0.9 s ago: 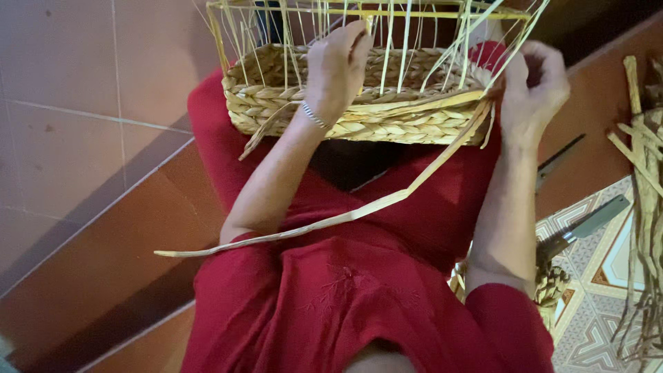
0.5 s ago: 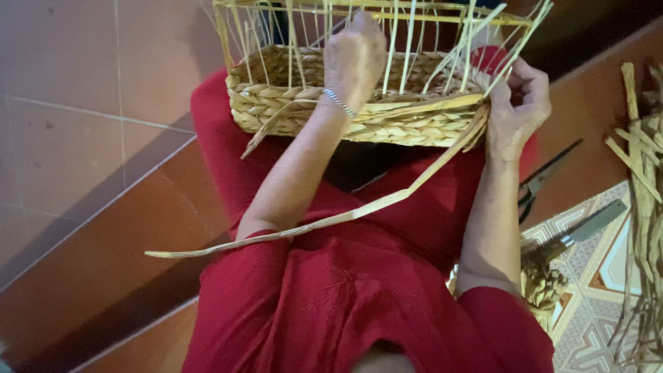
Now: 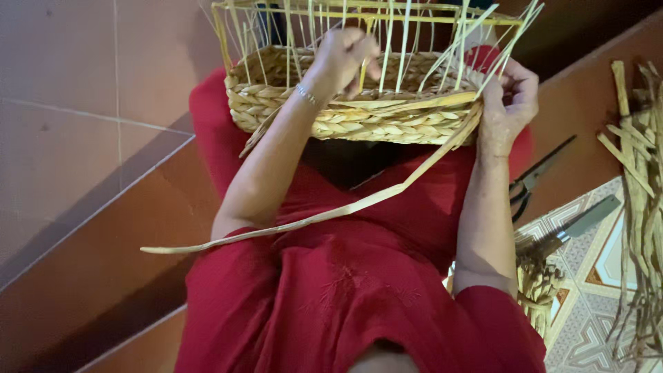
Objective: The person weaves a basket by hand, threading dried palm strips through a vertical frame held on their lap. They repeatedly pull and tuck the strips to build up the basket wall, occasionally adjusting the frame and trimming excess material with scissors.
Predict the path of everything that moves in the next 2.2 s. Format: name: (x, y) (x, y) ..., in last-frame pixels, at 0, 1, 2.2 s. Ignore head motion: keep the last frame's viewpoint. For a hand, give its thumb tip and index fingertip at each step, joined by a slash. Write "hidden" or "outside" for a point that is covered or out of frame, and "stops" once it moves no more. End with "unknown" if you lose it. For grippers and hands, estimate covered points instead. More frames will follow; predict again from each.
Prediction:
woven basket with upright frame: (365, 89) (345, 97) (349, 103)
long dried palm strip: (352, 207) (352, 207) (297, 96)
left hand: (371, 44)/(371, 64) (382, 120)/(376, 114) (373, 99)/(381, 85)
right hand: (484, 71)/(501, 62) (470, 99)/(478, 93) (447, 120)/(450, 95)

